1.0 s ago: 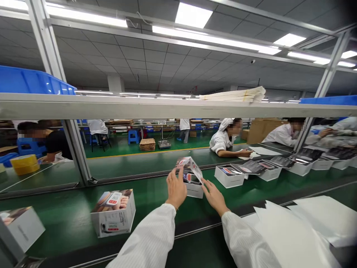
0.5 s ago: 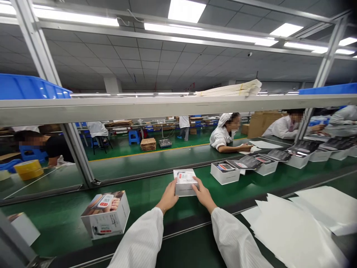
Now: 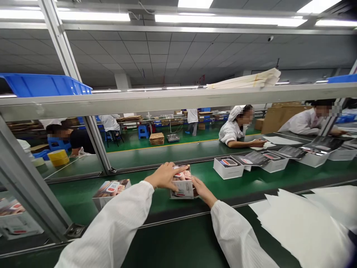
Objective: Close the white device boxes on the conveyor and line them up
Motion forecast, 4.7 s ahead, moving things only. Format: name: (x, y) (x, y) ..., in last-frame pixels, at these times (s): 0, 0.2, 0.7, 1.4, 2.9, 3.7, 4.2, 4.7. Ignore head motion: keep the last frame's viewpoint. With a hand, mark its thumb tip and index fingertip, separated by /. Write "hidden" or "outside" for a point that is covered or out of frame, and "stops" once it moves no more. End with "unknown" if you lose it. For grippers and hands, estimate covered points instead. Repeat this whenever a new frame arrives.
white device box with printed lid: (182, 183) (160, 192) (146, 200) (75, 205) stops
white device box with printed lid: (228, 167) (228, 167) (228, 167) (228, 167) (195, 176) (185, 189) (154, 195) (140, 193)
left hand: (178, 192)/(188, 167) (159, 199)/(170, 173) (154, 207)/(161, 179) (204, 258)/(207, 232) unknown
right hand: (190, 177)/(187, 176) (192, 187)/(190, 182) (201, 206)/(197, 203) (202, 205)/(199, 205) (210, 175)/(209, 173) (196, 180)/(190, 177) (197, 181)/(195, 178) unknown

